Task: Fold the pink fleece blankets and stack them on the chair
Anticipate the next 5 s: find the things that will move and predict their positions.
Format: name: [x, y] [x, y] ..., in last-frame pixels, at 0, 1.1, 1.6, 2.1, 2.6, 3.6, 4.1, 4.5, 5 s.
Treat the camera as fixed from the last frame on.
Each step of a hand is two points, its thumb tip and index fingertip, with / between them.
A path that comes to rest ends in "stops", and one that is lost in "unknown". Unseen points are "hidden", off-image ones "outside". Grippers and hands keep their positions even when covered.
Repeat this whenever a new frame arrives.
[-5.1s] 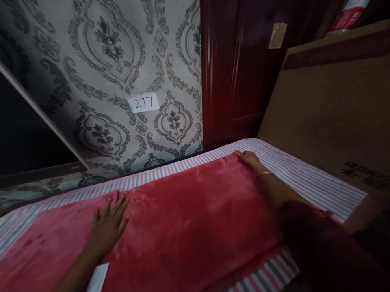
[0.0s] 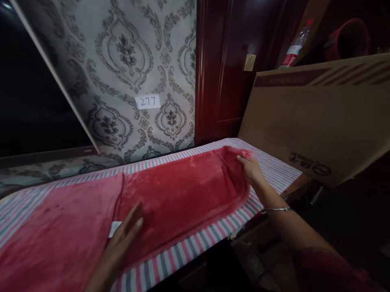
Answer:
pink fleece blanket: [143, 211] [121, 228] [124, 227] [120, 229] [121, 222] [122, 221] [119, 224] [119, 224] [124, 222]
left hand: [140, 216]/[139, 204] [161, 171]/[155, 159] [155, 175]/[153, 168] [161, 191]/[157, 182] [165, 206]/[164, 194] [163, 210]/[157, 214] [167, 215]/[163, 220] [165, 217]/[161, 222] [160, 199]/[155, 208]
right hand: [235, 158]/[234, 158] [175, 210]/[164, 199] [161, 229]/[150, 218] [160, 232]/[151, 223] [231, 214]/[227, 201] [226, 218]/[220, 209] [225, 210]/[221, 205] [230, 210]/[226, 208] [227, 212]/[225, 209]

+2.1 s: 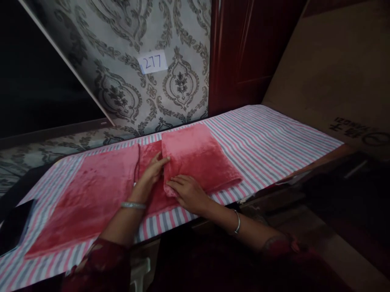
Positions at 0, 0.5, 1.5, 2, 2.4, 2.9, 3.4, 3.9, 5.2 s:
pink fleece blanket: [139, 188] [138, 183] [138, 182] [137, 184] [137, 184] [140, 183] [146, 172] [150, 174] [150, 177]
left hand: [172, 159]/[168, 151] [175, 172]/[175, 162] [174, 175]/[169, 179] [178, 179]/[175, 183] [176, 180]/[173, 185] [171, 166]/[167, 173] [204, 125]/[202, 126] [200, 122]/[197, 125] [177, 187]/[171, 196]
right hand: [173, 192]/[164, 185] [242, 181]/[239, 169] [237, 185]/[230, 177] [235, 178]/[232, 174] [241, 178]/[237, 176] [238, 180]/[236, 177] [240, 180]/[237, 180] [245, 181]/[240, 182] [237, 186]/[234, 183]

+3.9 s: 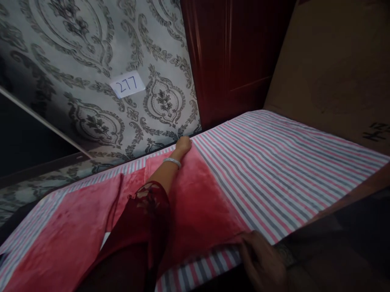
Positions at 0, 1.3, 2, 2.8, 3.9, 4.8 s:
pink fleece blanket: [119, 227] [117, 233] [114, 237] [106, 247] [112, 237] [107, 242]
left hand: [191, 141]/[190, 143] [151, 246]/[145, 258] [156, 255]/[160, 255] [143, 246]/[147, 249] [150, 262]/[159, 251] [147, 264]/[157, 251]
right hand: [244, 240]/[237, 240] [234, 244]/[229, 237] [214, 239]/[207, 217] [201, 233]/[193, 218] [221, 229]/[214, 226] [239, 234]/[231, 229]

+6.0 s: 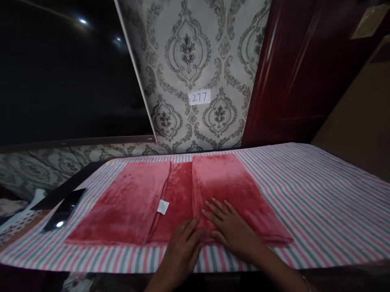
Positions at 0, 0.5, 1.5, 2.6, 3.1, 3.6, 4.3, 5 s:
left hand: [197, 240]/[205, 230] [195, 169]/[194, 167] [197, 159]/[190, 153] [218, 221]/[212, 199] [220, 227]/[212, 200] [220, 228]/[212, 201] [220, 229]/[214, 202] [225, 232]/[215, 204]
right hand: [211, 231]/[199, 212] [211, 232]/[200, 213] [210, 231]/[200, 213] [231, 194]/[228, 181] [220, 166]/[220, 159] [220, 165]/[222, 160] [195, 171]/[193, 163] [210, 188]/[204, 178]

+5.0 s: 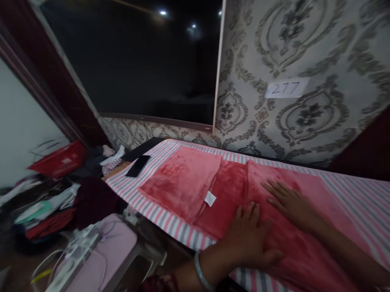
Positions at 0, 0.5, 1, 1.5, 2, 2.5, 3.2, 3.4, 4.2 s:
left hand: [288, 261]/[274, 220] [285, 259]/[274, 222] [279, 254]/[270, 220] [260, 258]/[269, 236] [248, 255]/[268, 242] [244, 254]/[261, 244] [239, 254]/[254, 246] [239, 254]/[254, 247] [236, 256]/[251, 243]

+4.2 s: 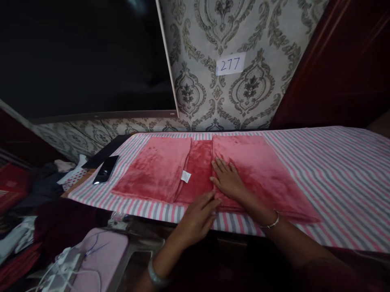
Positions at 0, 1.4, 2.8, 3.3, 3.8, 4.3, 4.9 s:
pink fleece blanket: [198, 172] [198, 172] [196, 172] [196, 172] [197, 171] [198, 169] [207, 171]
left hand: [212, 214]/[221, 200] [178, 173]/[177, 173] [173, 172]/[175, 169] [164, 164]/[169, 162] [175, 172]/[179, 164] [158, 167]/[159, 159] unknown
right hand: [212, 177]/[212, 163] [207, 182]/[207, 171] [197, 188]/[193, 171] [171, 191]/[168, 177] [184, 192]/[179, 188] [177, 191]/[174, 171] [170, 203]/[170, 181]

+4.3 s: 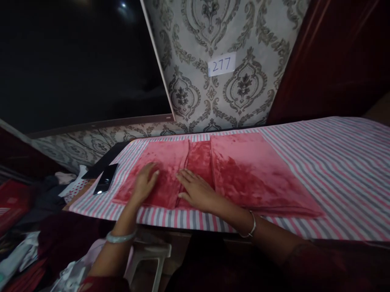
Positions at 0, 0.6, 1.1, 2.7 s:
pink fleece blanket: [198, 172] [207, 173] [216, 174] [248, 169]
right hand: [178, 195]/[174, 176] [172, 208]/[171, 186] [205, 144]/[196, 142] [289, 151]/[276, 156]

